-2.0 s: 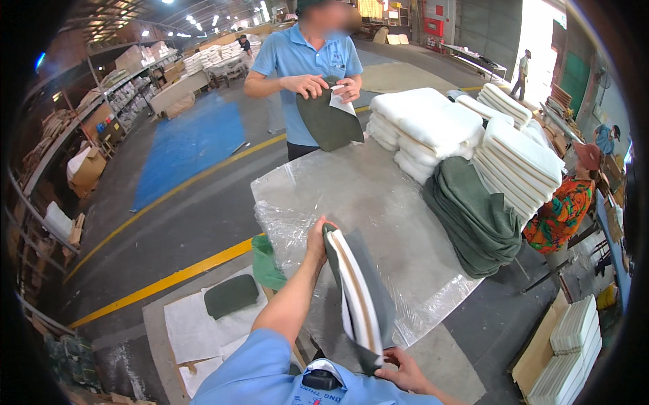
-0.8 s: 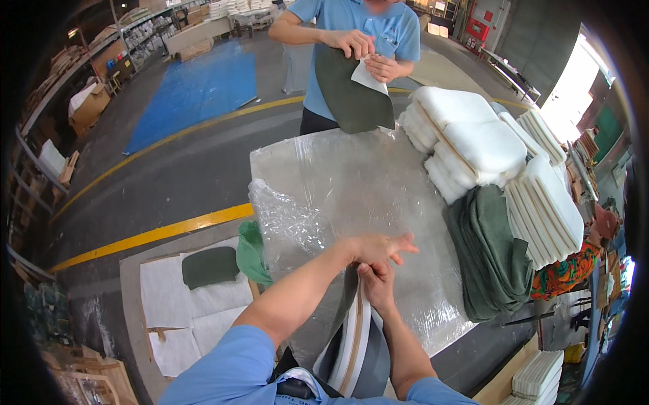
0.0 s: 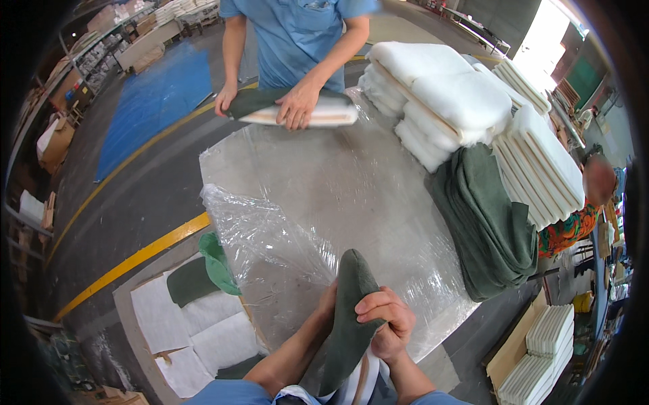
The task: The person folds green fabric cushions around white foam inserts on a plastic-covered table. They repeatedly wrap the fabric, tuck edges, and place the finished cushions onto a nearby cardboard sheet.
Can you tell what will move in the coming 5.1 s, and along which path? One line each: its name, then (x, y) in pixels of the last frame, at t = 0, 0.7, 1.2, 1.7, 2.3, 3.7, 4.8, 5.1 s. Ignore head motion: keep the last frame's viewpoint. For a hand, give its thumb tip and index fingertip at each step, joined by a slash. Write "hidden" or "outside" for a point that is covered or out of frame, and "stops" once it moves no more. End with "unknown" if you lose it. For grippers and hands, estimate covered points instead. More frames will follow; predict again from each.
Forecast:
green fabric-covered foam cushion: (353, 339) (353, 323) (355, 319) (349, 324) (322, 334) (415, 357) (418, 365) (426, 372)
left hand: (341, 274)/(359, 280) (340, 220)/(362, 229) (344, 210)/(340, 188) (367, 220)/(368, 202) (223, 252)/(228, 266) (463, 307)/(480, 296) (474, 313)/(476, 315) (469, 322)/(470, 324)
right hand: (370, 322)/(361, 317) (408, 254)/(380, 243) (374, 209)/(351, 177) (387, 238)/(389, 218) (419, 364)/(397, 353) (464, 330)/(474, 313) (472, 325)/(468, 324) (457, 339)/(461, 338)

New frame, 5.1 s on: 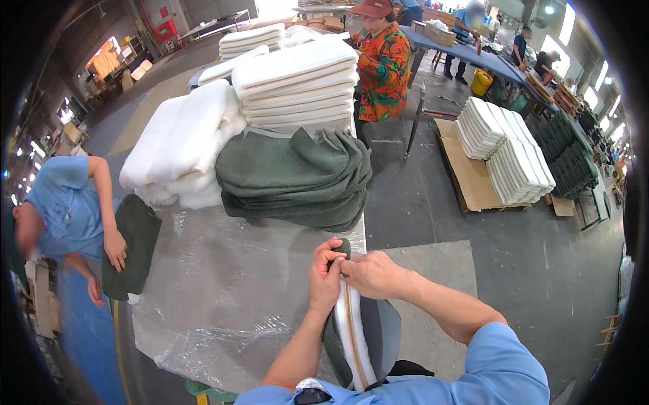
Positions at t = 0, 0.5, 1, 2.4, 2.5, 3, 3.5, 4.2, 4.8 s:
green fabric-covered foam cushion: (357, 322) (340, 338) (335, 336) (328, 327) (334, 322) (345, 365) (323, 375) outside outside
left hand: (341, 257)/(343, 258) (308, 280)/(310, 282) (310, 291)/(308, 291) (358, 347)/(359, 326) (338, 359)/(334, 345) (267, 396)/(287, 394) outside/(290, 395) outside outside
right hand: (347, 279)/(351, 273) (361, 245)/(340, 259) (309, 227)/(288, 251) (350, 241)/(344, 240) (369, 251)/(366, 254) (393, 250)/(379, 268) (364, 258)/(353, 271) (290, 317)/(270, 304) outside

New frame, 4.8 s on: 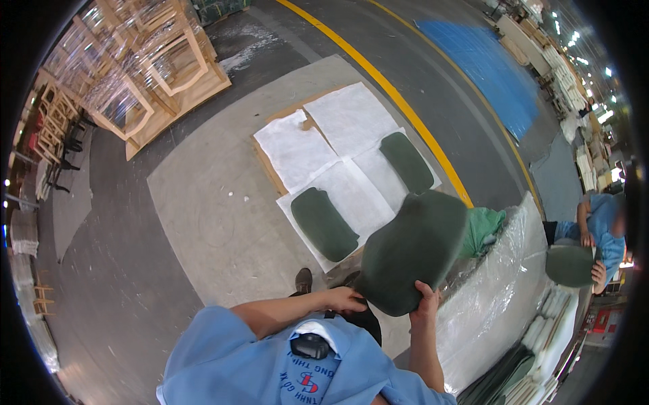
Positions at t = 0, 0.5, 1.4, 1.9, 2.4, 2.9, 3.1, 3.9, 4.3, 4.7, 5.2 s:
green fabric-covered foam cushion: (411, 251) (374, 218) (350, 205) (346, 208) (351, 205) (351, 199) (348, 202) (359, 208) stops
left hand: (366, 309)/(367, 299) (296, 272)/(288, 273) (308, 231)/(290, 227) (298, 235)/(290, 238) (297, 240)/(295, 242) (295, 241)/(289, 242) (300, 232)/(291, 232) (311, 251)/(301, 239) (290, 257)/(284, 251) (315, 248)/(309, 246) (394, 379)/(396, 370)
right hand: (418, 282)/(426, 268) (389, 233)/(391, 223) (370, 215)/(375, 206) (371, 219)/(377, 208) (372, 217)/(380, 206) (359, 223)/(364, 216) (372, 212)/(380, 205) (359, 256)/(369, 248) (355, 320)/(366, 319) (324, 375)/(328, 377) outside

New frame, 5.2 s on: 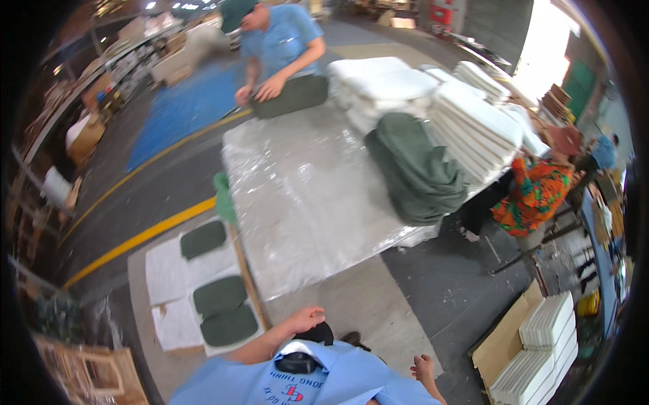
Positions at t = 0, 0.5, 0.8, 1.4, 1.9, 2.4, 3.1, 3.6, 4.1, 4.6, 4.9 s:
white foam insert: (480, 111) (480, 111) (480, 111) hidden hidden hidden (311, 233) (315, 229) (301, 207) (301, 203) (305, 203)
left hand: (328, 317)/(328, 310) (340, 255)/(339, 250) (318, 238)/(316, 241) (359, 246)/(356, 247) (349, 228)/(345, 229) (315, 229)/(315, 226) (250, 241)/(255, 249) (254, 231)/(259, 242) (228, 236)/(243, 237) (313, 230)/(310, 205) (315, 240)/(315, 218)
right hand: (414, 355)/(421, 352) (432, 270)/(431, 269) (494, 175)/(491, 173) (426, 163)/(421, 168) (416, 170)/(412, 173) (435, 162)/(435, 159) (373, 216)/(374, 222) (365, 204)/(365, 214) (375, 197)/(364, 207) (361, 200)/(364, 196) (320, 227)/(326, 219)

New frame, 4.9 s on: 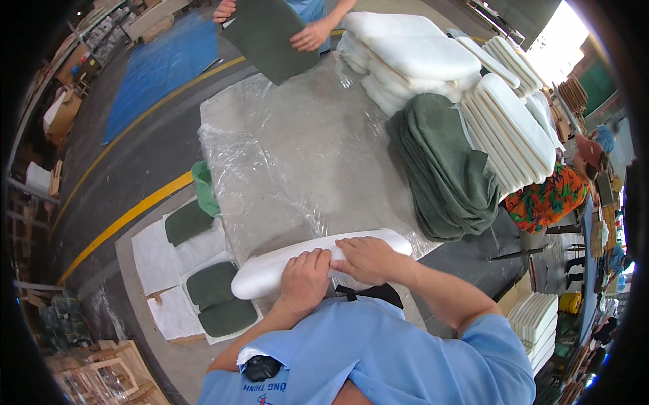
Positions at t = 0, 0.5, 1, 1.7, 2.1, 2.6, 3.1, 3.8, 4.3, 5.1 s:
white foam insert: (321, 261) (304, 269) (319, 259) (304, 255) (316, 262) stops
green fabric cover: (451, 160) (451, 160) (451, 160) (449, 144) (456, 147) (346, 186) (323, 196) (316, 202) (340, 237) (373, 306)
left hand: (327, 277)/(327, 254) (317, 280)/(313, 258) (323, 280)/(321, 257) (307, 271)/(309, 255) (324, 289)/(322, 271) (301, 223)/(284, 204) (249, 185)/(253, 183) (263, 241)/(287, 214) (275, 245)/(304, 228) (284, 304)/(293, 284)
right hand: (334, 264)/(339, 243) (315, 243)/(318, 237) (447, 169)/(451, 163) (420, 142)/(427, 144) (447, 124)/(447, 125) (418, 135)/(412, 126) (386, 169)/(383, 155) (368, 176)/(359, 174) (411, 191)/(405, 188) (442, 242)/(440, 225)

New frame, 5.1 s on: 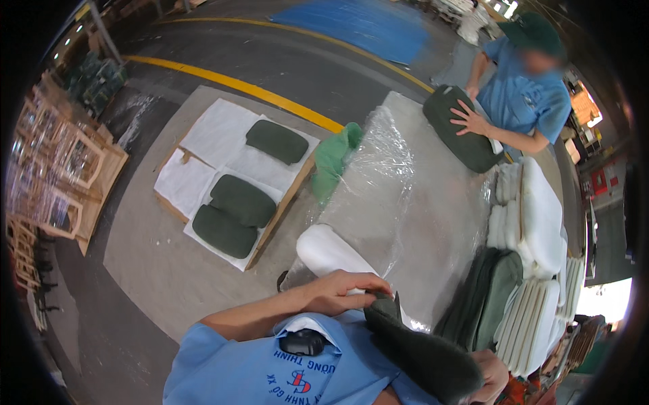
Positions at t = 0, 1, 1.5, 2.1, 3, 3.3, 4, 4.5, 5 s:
green fabric cover: (421, 352) (500, 315) (466, 323) (434, 360) (401, 289) (369, 272) (358, 262) (380, 264) (392, 263)
left hand: (369, 300)/(384, 292) (430, 295)/(438, 288) (428, 288)/(443, 289) (416, 311)/(426, 310) (344, 254)/(348, 257) (305, 240)/(309, 245) (300, 263)/(306, 245) (309, 250)/(313, 237) (315, 248)/(324, 242)
right hand: (482, 348)/(482, 339) (529, 351)/(531, 340) (490, 350)/(493, 344) (519, 373)/(500, 357) (361, 247)/(362, 256) (317, 234)/(324, 235) (416, 265)/(400, 252) (457, 296)/(454, 298) (455, 304)/(457, 310)

